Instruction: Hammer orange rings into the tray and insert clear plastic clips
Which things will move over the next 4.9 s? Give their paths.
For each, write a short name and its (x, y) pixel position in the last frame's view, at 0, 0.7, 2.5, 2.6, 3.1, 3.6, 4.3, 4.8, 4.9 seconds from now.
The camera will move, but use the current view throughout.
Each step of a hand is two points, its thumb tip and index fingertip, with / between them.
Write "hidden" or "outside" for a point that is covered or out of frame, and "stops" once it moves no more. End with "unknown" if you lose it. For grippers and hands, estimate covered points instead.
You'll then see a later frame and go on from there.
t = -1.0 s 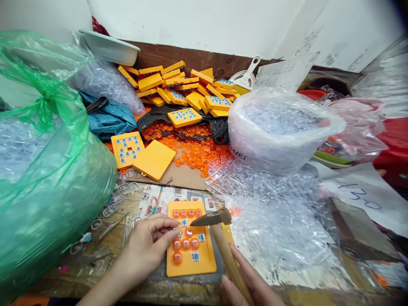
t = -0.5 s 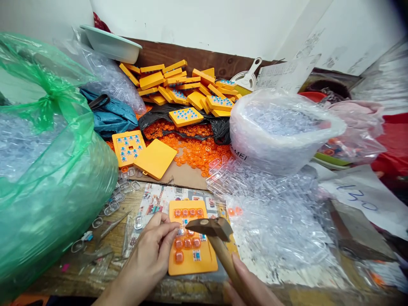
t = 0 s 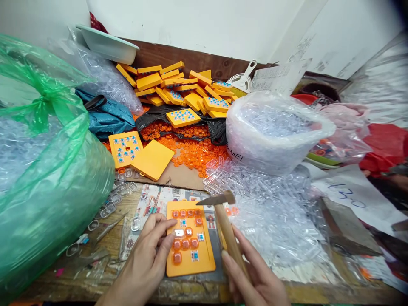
wooden-handled hammer: (228, 234) (206, 212) (210, 222) stops
yellow tray with orange rings: (190, 238) (190, 241) (188, 250) (187, 247) (178, 239) (184, 229) (178, 228) stops
clear plastic clip: hidden hidden (184, 249) (182, 238) (172, 223) (178, 218) (174, 219) stops
left hand: (172, 232)/(177, 224) (195, 224)/(185, 209) unknown
right hand: (227, 247)/(228, 223) (215, 222)/(209, 208) (188, 242)/(197, 206) (186, 223)/(193, 196) (194, 184)/(190, 182) (199, 254)/(197, 256) (199, 246)/(195, 248) (200, 249)/(203, 243) (200, 250)/(200, 244)

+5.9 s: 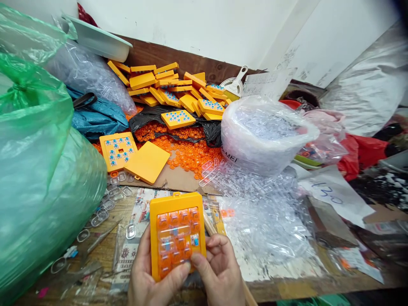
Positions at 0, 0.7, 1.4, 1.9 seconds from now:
clear plastic clip: (174, 231) (177, 226) (179, 222) (180, 224)
left hand: (190, 258)/(161, 222) (193, 252)/(159, 220) (196, 257)/(161, 217) (186, 243)/(163, 213)
right hand: (196, 250)/(209, 248) (261, 124)/(264, 123) (274, 117)/(275, 116) (278, 118)/(279, 116)

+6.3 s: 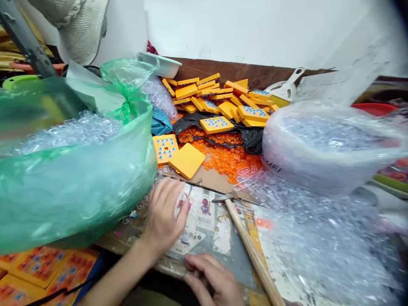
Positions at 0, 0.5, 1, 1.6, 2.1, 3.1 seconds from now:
wooden-handled hammer: (250, 246) (250, 246) (250, 246) (245, 231) (249, 236) (242, 236)
yellow tray with blue studs: (187, 160) (203, 152) (211, 232) stops
left hand: (183, 201)/(181, 185) (209, 166)/(194, 136) (214, 267)/(207, 232) (181, 194)/(186, 192) (204, 171)/(205, 170) (195, 209)/(206, 194)
right hand: (189, 278)/(181, 263) (213, 247)/(209, 225) (228, 236)/(222, 217) (247, 239)/(241, 221) (243, 243)/(246, 236) (245, 257)/(244, 233)

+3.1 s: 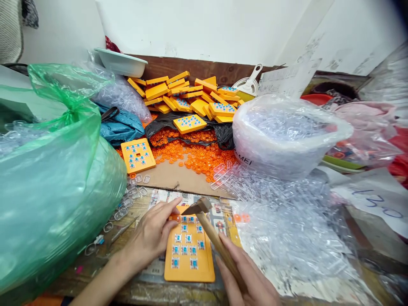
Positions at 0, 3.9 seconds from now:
left hand: (171, 219)/(181, 200) (192, 204)/(196, 201)

